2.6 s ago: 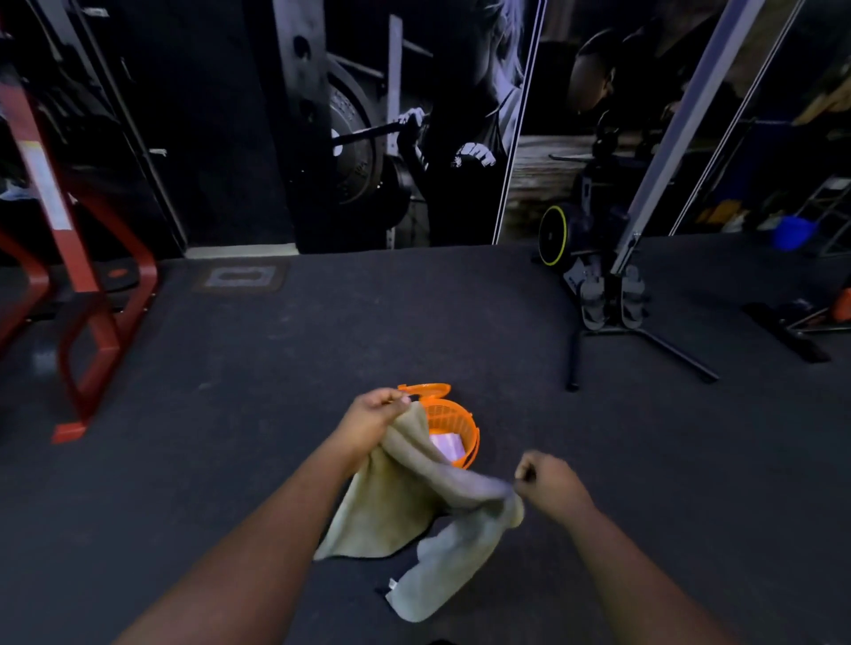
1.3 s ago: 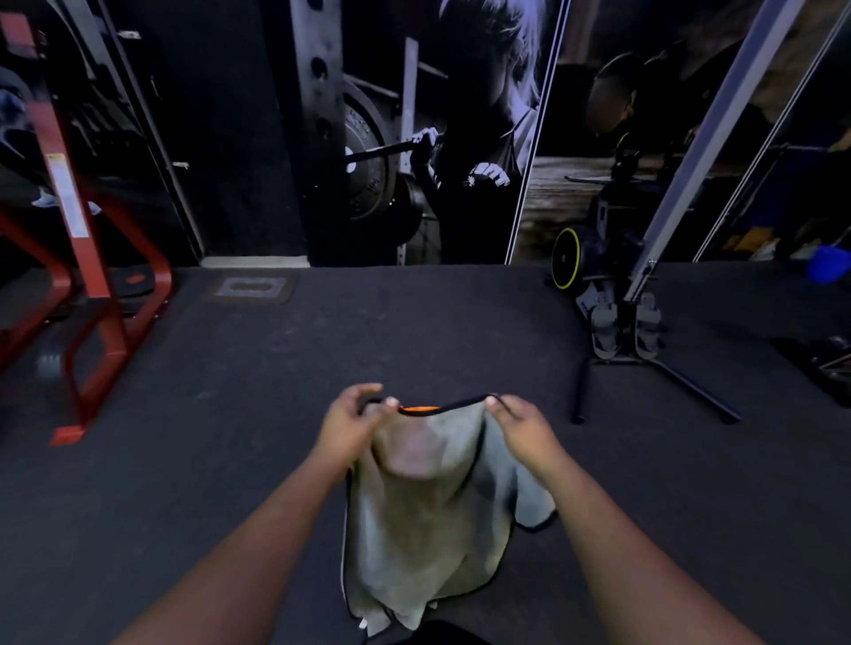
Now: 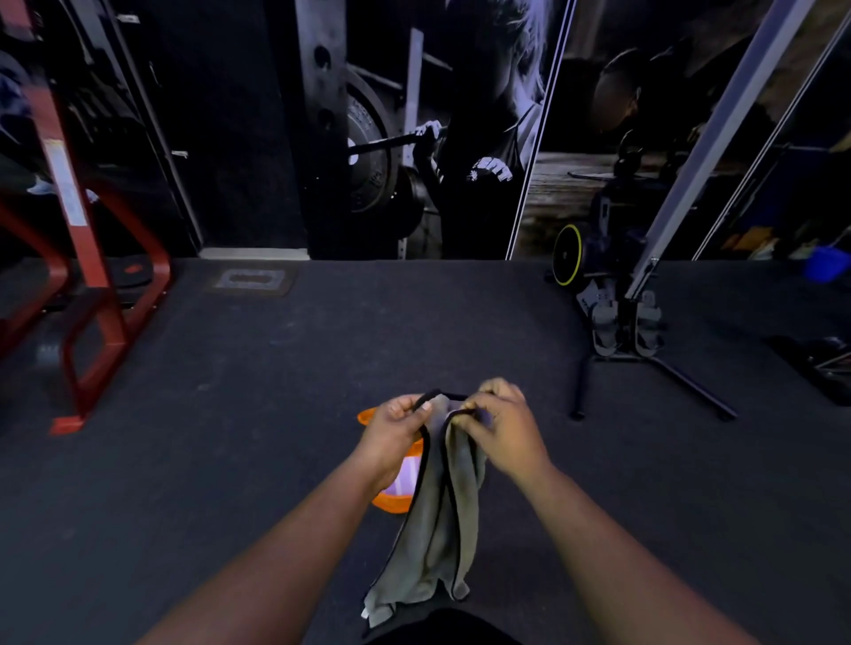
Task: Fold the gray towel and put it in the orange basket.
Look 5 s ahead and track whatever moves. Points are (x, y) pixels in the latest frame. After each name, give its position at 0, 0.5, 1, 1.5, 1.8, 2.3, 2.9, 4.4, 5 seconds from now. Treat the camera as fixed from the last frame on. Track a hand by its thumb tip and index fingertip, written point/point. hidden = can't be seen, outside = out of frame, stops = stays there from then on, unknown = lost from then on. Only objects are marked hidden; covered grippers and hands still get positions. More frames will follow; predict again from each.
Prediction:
gray towel with black trim: (436, 512) (437, 510) (418, 471) (476, 390) (486, 398) (485, 419) (465, 449) (428, 422) (444, 436)
left hand: (431, 408)/(441, 406) (446, 429)/(454, 409) (361, 377)/(370, 372) (388, 255)/(401, 261) (387, 265)/(398, 274) (484, 334)/(478, 329) (478, 428)/(470, 422) (422, 327)/(429, 326) (402, 374)/(406, 370)
right hand: (462, 421)/(462, 415) (448, 408)/(469, 409) (527, 429)/(530, 414) (576, 268)/(588, 264) (541, 306)/(565, 289) (521, 349)/(523, 328) (491, 356)/(486, 365) (499, 397)/(500, 385) (527, 363)/(515, 354)

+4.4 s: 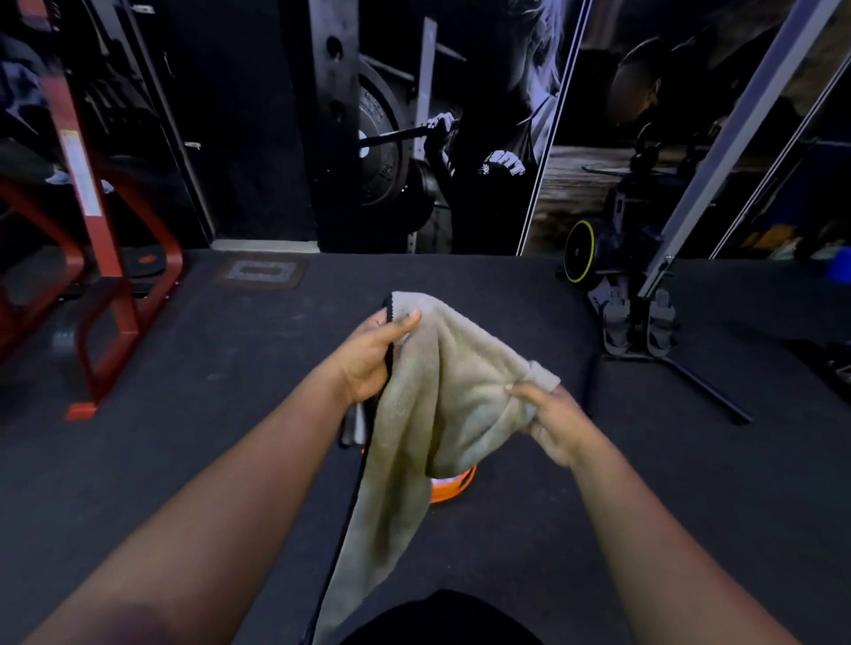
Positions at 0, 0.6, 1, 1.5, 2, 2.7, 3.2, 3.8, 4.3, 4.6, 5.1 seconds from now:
gray towel with black trim: (428, 419) (444, 434) (448, 398) (441, 411) (450, 416) (452, 410) (443, 416) (456, 387) (453, 392) (485, 382) (482, 405)
left hand: (424, 322)/(432, 322) (403, 370)/(408, 366) (402, 341)/(406, 339) (397, 337)/(396, 342) (383, 338)/(380, 350) (377, 343)/(370, 315) (372, 331)/(365, 305) (382, 297)/(381, 301) (386, 314)/(385, 318) (417, 335)/(416, 333) (423, 334)/(412, 333)
right hand: (502, 396)/(503, 383) (532, 361)/(520, 352) (530, 336)/(519, 337) (536, 340)/(524, 342) (531, 345)/(531, 350) (538, 360)/(545, 334) (539, 363)/(550, 352) (560, 323)/(574, 316) (538, 314)/(523, 315) (580, 249)/(541, 270) (565, 348)/(568, 359)

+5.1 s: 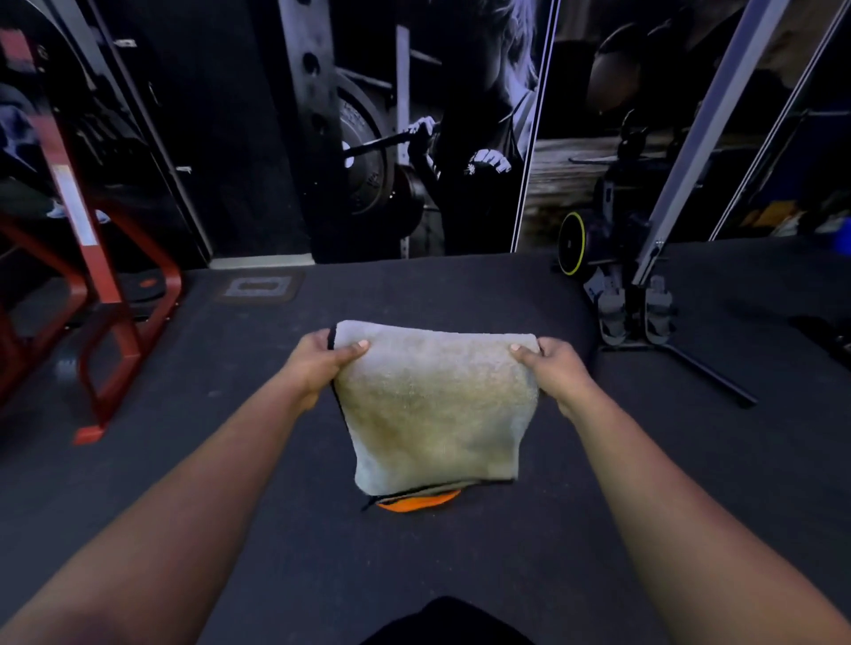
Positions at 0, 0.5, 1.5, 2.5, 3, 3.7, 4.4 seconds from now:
gray towel with black trim: (435, 406) (434, 399) (400, 337) (414, 450) (415, 460) (416, 471) (414, 458)
left hand: (370, 338)/(364, 338) (380, 371)/(361, 336) (360, 307)/(353, 307) unknown
right hand: (515, 343)/(522, 354) (494, 364)/(491, 336) (448, 327)/(452, 314) (451, 459)/(442, 453) (442, 446)/(441, 442) (422, 472)/(428, 457) (423, 462)/(432, 452)

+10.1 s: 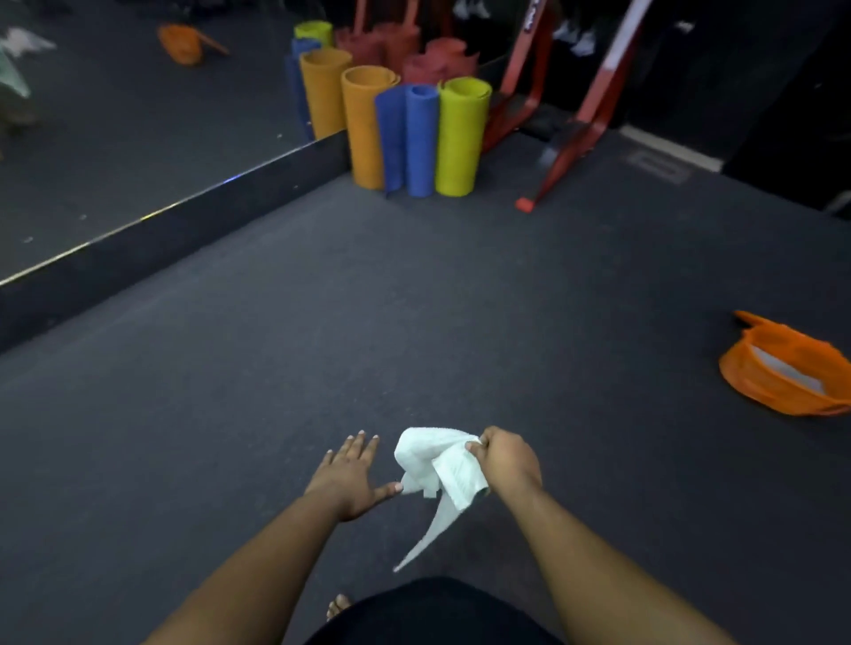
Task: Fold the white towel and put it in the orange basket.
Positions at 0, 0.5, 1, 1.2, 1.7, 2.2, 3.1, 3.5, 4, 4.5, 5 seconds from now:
small white towel: (440, 468) (650, 498) (816, 430) outside outside outside outside outside outside outside outside
left hand: (405, 481)/(374, 430) (641, 459)/(589, 398) (793, 387)/(757, 346) (820, 371)/(809, 330) outside outside outside outside outside outside outside
right hand: (470, 441)/(481, 448) (678, 454)/(672, 455) outside outside outside outside outside outside outside outside outside

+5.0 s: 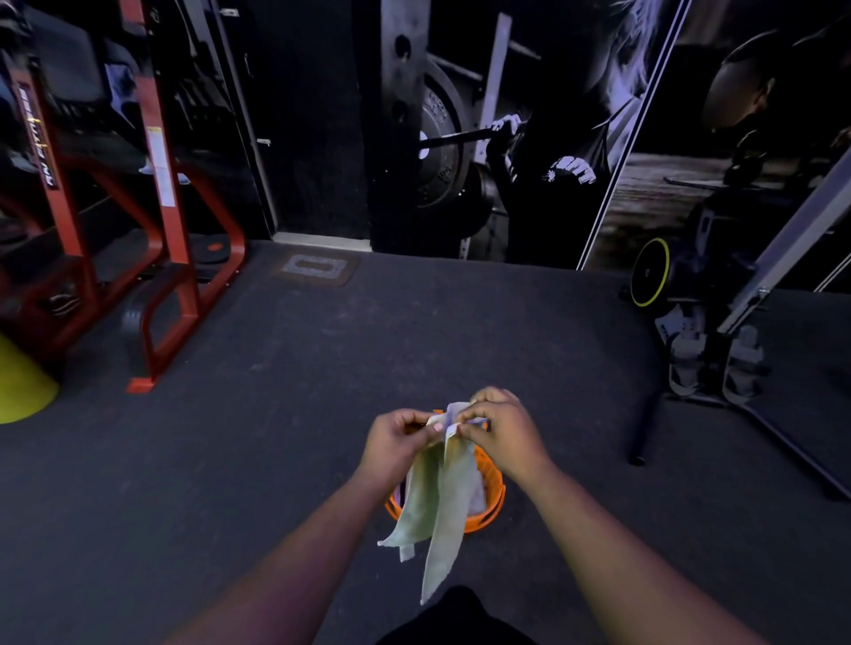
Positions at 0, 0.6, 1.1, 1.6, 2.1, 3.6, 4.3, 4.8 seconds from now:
small white towel: (440, 492) (432, 501) (430, 454) (459, 420) (438, 418) (531, 417) (488, 431) (457, 459)
left hand: (440, 427)/(440, 423) (445, 423)/(452, 414) (394, 384)/(397, 385) (408, 341)/(414, 359) (421, 359)/(438, 383) (498, 353)/(470, 351) (457, 437)/(453, 423) unknown
right hand: (457, 429)/(456, 424) (449, 411)/(462, 411) (498, 427)/(503, 418) (515, 367)/(528, 342) (500, 375)/(491, 373) (566, 400)/(564, 387) (512, 434)/(510, 421) unknown

